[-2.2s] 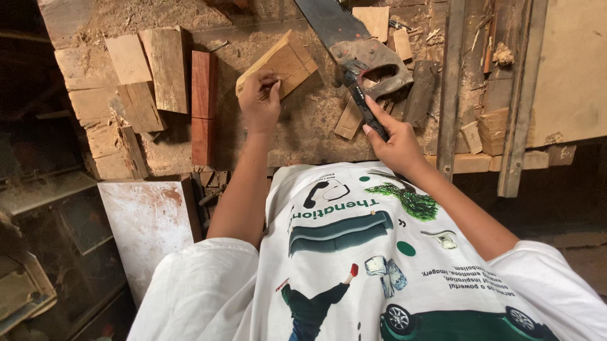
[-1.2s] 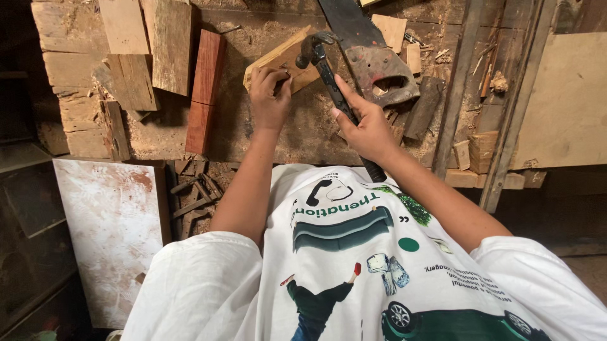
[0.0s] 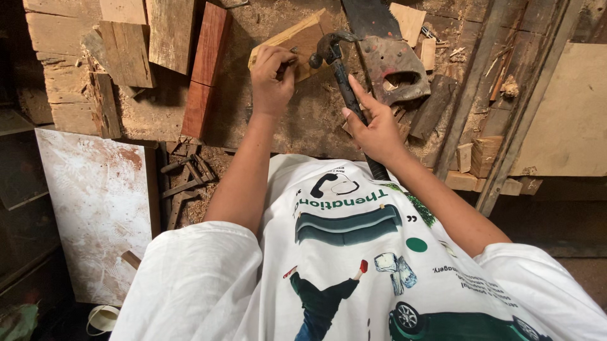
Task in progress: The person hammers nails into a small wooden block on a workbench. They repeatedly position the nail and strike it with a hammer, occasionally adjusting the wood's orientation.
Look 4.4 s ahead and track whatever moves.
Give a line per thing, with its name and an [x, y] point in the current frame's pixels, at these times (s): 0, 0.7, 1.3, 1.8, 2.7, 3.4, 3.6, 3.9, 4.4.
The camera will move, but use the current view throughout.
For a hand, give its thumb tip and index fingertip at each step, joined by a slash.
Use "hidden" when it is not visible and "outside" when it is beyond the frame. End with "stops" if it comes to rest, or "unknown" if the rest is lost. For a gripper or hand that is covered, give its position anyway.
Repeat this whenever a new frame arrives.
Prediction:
black claw hammer: [346, 87] [332, 87] [333, 86] [336, 90] [358, 86] [345, 94] [329, 97] [332, 99] [328, 91]
yellowish wooden block with tapered end: [294, 47] [294, 47] [294, 47] [294, 47] [304, 51] [303, 51] [303, 46] [304, 45] [305, 41]
right hand: [343, 116]/[348, 78] [332, 119]/[336, 82] [336, 116]/[341, 78] [335, 117]/[340, 78] [354, 113]/[363, 78] [336, 116]/[349, 80] [325, 128]/[338, 92] [321, 123]/[340, 89] [313, 111]/[336, 79]

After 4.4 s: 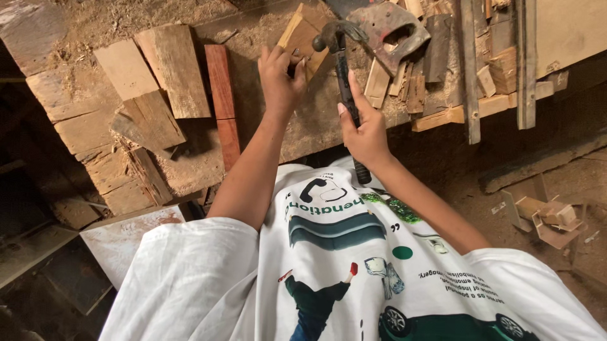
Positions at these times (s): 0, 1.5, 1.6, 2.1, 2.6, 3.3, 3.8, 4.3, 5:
black claw hammer: [345, 85] [341, 103] [346, 103] [339, 100] [346, 100] [354, 84] [351, 88] [371, 99] [405, 124]
yellowish wooden block with tapered end: [303, 44] [304, 46] [305, 49] [306, 51] [307, 51] [303, 49] [304, 44] [310, 52] [288, 67]
thin metal nail: [298, 55] hidden hidden [303, 61] [303, 61] [303, 63] [301, 64] [302, 78] hidden
left hand: [301, 66]/[296, 68] [304, 66]/[296, 60] [311, 79]/[290, 58] [301, 98]/[278, 57] [307, 96]/[282, 56] [310, 68]/[299, 63] [310, 75]/[298, 64] [300, 81]/[291, 75] outside
right hand: [338, 109]/[349, 72] [352, 125]/[346, 98] [357, 124]/[350, 97] [366, 115]/[338, 105] [364, 118]/[349, 95] [354, 103]/[355, 70] [349, 108]/[350, 74] [368, 115]/[372, 85] [399, 138]/[407, 110]

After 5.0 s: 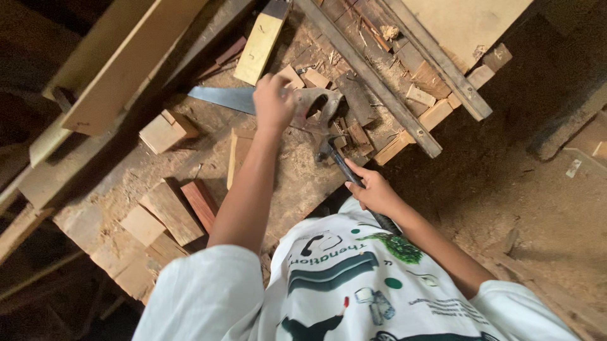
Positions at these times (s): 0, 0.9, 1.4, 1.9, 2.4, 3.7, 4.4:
black claw hammer: [347, 172] [323, 177] [322, 188] [314, 200] [259, 199] [271, 191] [260, 208]
thin metal nail: [198, 171] [219, 177] [231, 180] [239, 183] [238, 182] [236, 187] [236, 189]
left hand: [291, 86]/[289, 83] [187, 167]/[183, 167] [235, 184]/[233, 181] [241, 187]/[238, 185] [239, 185]/[236, 185] [235, 190]/[234, 187] [235, 191]/[233, 190]
right hand: [346, 187]/[344, 159] [329, 193]/[317, 167] [327, 206]/[318, 178] [323, 219]/[311, 190] [272, 214]/[254, 187] [281, 208]/[268, 179] [277, 223]/[256, 204]

